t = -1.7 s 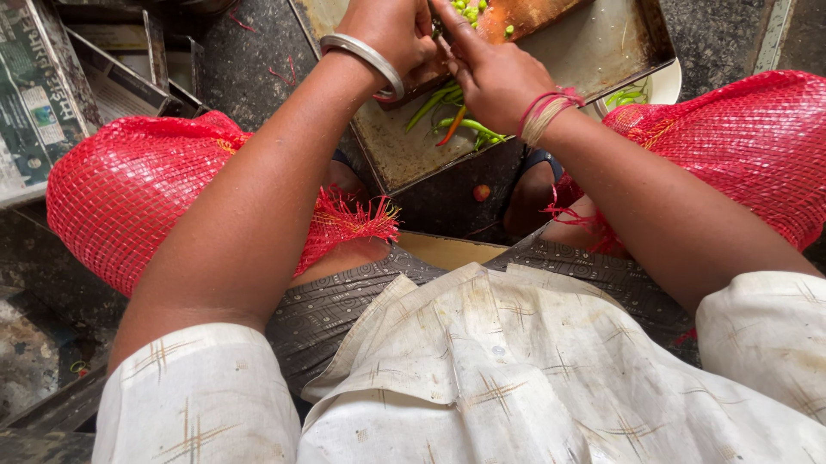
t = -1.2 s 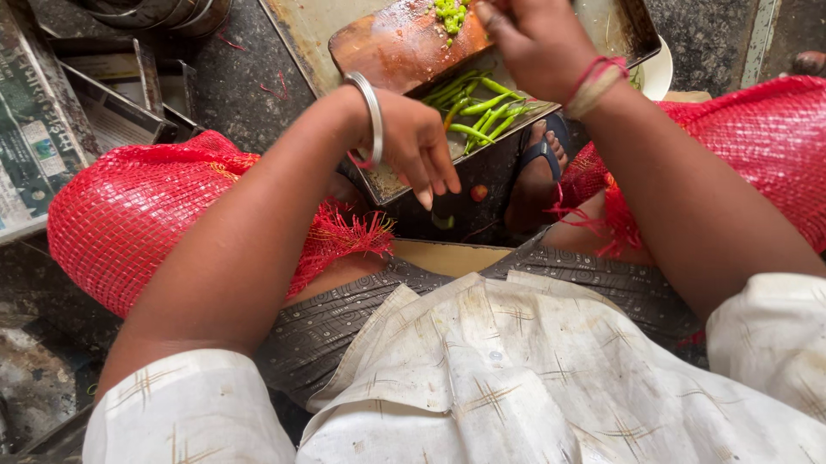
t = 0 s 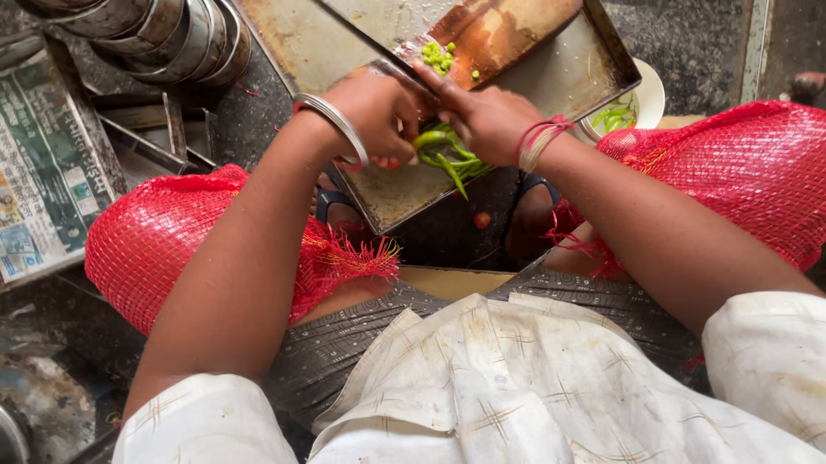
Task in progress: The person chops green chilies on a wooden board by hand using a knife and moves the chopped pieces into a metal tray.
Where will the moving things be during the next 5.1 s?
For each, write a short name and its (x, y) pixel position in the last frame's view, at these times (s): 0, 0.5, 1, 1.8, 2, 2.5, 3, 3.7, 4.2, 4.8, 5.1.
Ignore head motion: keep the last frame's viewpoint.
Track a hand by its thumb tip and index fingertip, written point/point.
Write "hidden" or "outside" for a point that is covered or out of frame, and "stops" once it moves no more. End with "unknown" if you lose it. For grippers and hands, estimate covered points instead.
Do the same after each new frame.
kitchen knife with dark blade: (391, 58) (422, 36) (410, 52) (414, 57) (407, 61) (410, 64) (417, 60) (415, 67) (419, 68) (424, 65) (413, 70)
bunch of green chilies with one red chili: (432, 138) (384, 89) (390, 105) (399, 98) (403, 94) (403, 97) (401, 99) (408, 101) stops
left hand: (407, 162)/(404, 153) (386, 79)/(402, 71) (402, 133)/(412, 72) (411, 110)/(406, 92) (419, 107)/(397, 97) (416, 109)/(401, 98) (428, 108)/(405, 101) (420, 110)/(404, 107) (424, 102)/(413, 96) stops
right hand: (448, 121)/(424, 65) (450, 91)/(437, 22) (451, 107)/(425, 47) (447, 108)/(423, 48) (451, 115)/(423, 58) (444, 110)/(421, 56) (443, 105)/(419, 48) (445, 112)/(422, 60) (438, 103)/(419, 48) (442, 92)/(424, 45) (434, 105)/(411, 50)

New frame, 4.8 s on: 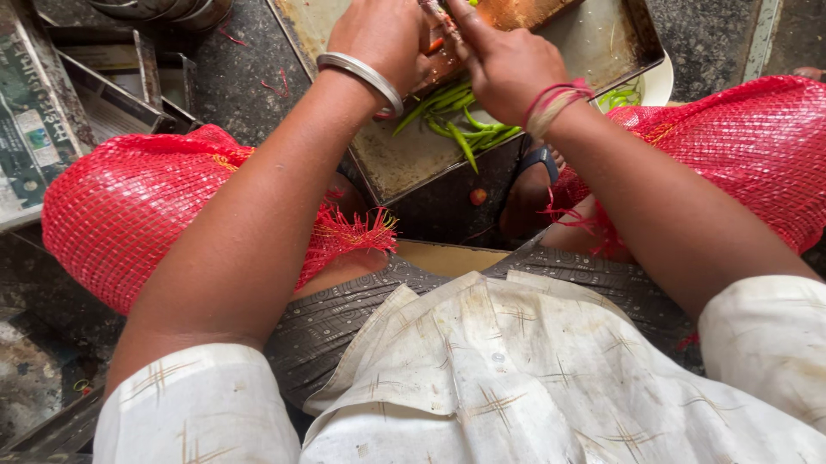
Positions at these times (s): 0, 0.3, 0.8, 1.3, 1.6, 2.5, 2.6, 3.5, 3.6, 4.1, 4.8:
kitchen knife with dark blade: (444, 14) (432, 18) (436, 11) (438, 12) (436, 19) (423, 0) (433, 6) (428, 16) (420, 5) (433, 33) (436, 38)
right hand: (461, 47)/outside (451, 62)/outside (462, 66)/outside (462, 60)/outside (467, 81)/(449, 12) (452, 56)/outside (454, 56)/outside (441, 64)/(428, 17) (441, 56)/outside (441, 58)/outside (442, 69)/(436, 4)

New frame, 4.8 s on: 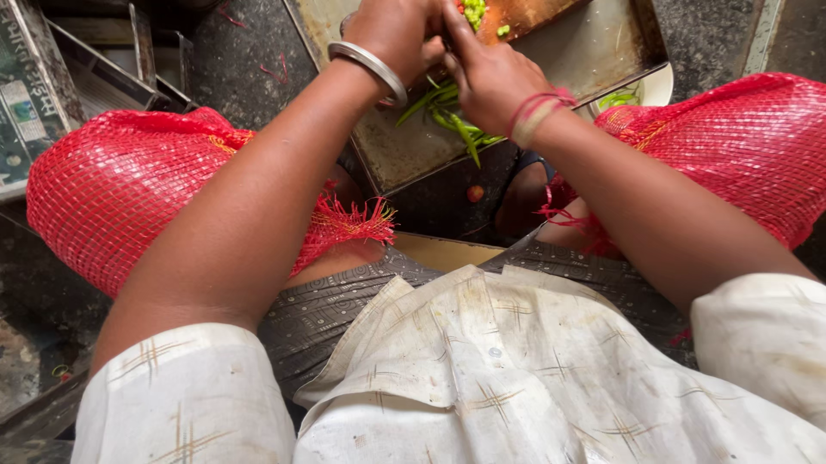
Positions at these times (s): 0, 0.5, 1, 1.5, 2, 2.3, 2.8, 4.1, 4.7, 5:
kitchen knife with dark blade: (444, 28) (442, 26) (440, 5) (447, 21) (445, 26) (449, 32) (445, 11) (443, 25) (442, 20) (451, 15)
left hand: (443, 46)/(436, 31) (440, 45)/(431, 29) (443, 38)/(434, 31) (440, 39)/(434, 24) (437, 38)/(427, 24) (434, 35)/(421, 24) (441, 42)/(430, 29) (434, 38)/(426, 23) stops
right hand: (449, 61)/outside (454, 68)/outside (458, 51)/outside (451, 60)/outside (448, 59)/outside (469, 95)/(459, 5) (454, 51)/outside (451, 79)/outside (437, 64)/outside (462, 69)/outside

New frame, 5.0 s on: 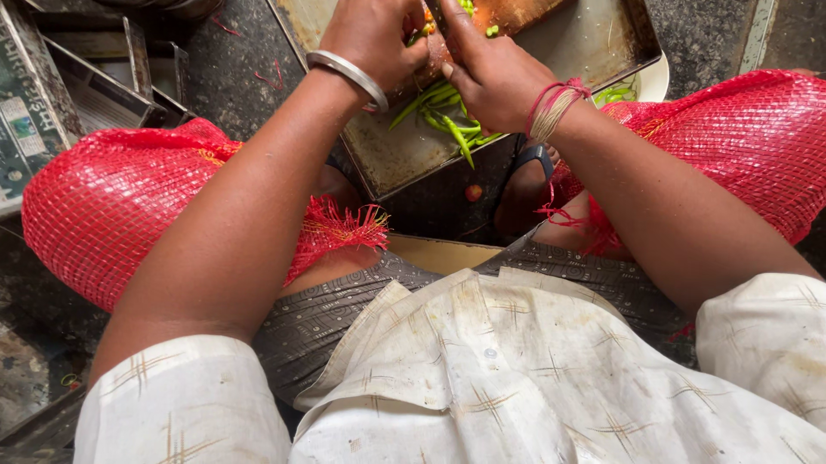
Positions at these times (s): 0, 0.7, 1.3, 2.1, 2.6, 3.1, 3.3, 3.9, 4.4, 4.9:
kitchen knife with dark blade: (438, 18) (431, 42) (427, 33) (436, 9) (428, 33) (418, 31) (421, 28) (429, 22) (428, 24) (430, 37)
right hand: (450, 72)/outside (445, 123)/(444, 22) (431, 86)/outside (451, 71)/outside (444, 106)/(445, 13) (431, 118)/(432, 21) (439, 114)/(437, 15) (442, 93)/outside (442, 96)/(448, 2) (447, 117)/(453, 25)

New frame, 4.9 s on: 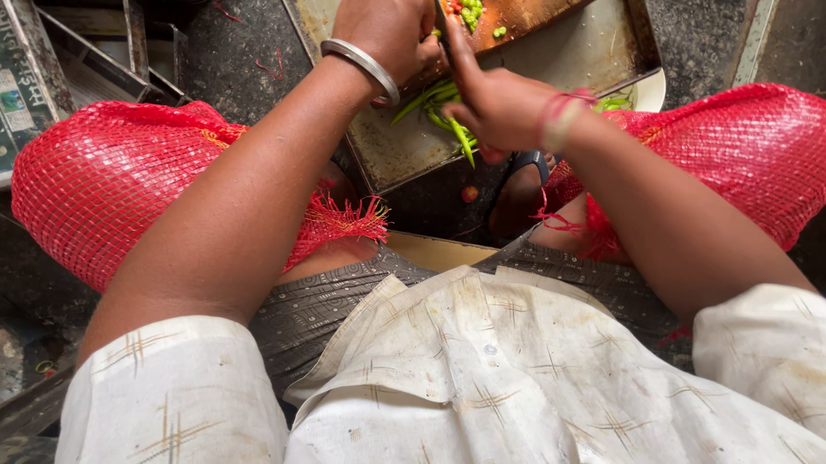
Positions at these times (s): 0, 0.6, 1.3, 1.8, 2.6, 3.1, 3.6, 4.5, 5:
kitchen knife with dark blade: (443, 31) (441, 28) (445, 11) (447, 17) (440, 31) (449, 13) (437, 21) (447, 26) (435, 25)
right hand: (455, 112)/(466, 22) (433, 80)/outside (447, 73)/outside (452, 84)/outside (444, 111)/(461, 12) (452, 75)/outside (453, 71)/outside (486, 95)/(458, 10) (454, 97)/outside

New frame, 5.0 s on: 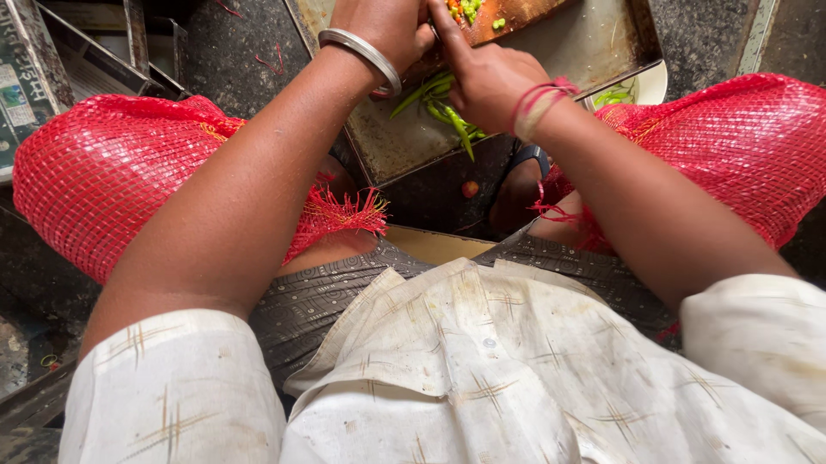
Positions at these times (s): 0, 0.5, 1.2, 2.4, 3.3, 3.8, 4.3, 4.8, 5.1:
kitchen knife with dark blade: (431, 18) (441, 16) (437, 24) (441, 30) (473, 24) (496, 20) (499, 10) (445, 21) (435, 29)
small bunch of green chilies: (461, 133) (461, 133) (461, 133) (461, 133) (461, 133) (458, 134) (449, 29) (424, 35) (426, 37)
left hand: (429, 32)/(418, 20) (427, 28)/(418, 21) (431, 31)/(420, 22) (429, 33)/(419, 28) (436, 48)/(431, 40) (446, 136)/(460, 122) (442, 52)/(440, 31) (409, 42)/(401, 28) (429, 51)/(419, 27)
right hand: (451, 90)/outside (456, 77)/outside (462, 82)/outside (450, 73)/outside (450, 70)/outside (481, 48)/(489, 1) (490, 34)/(507, 44) (462, 76)/outside (449, 67)/outside

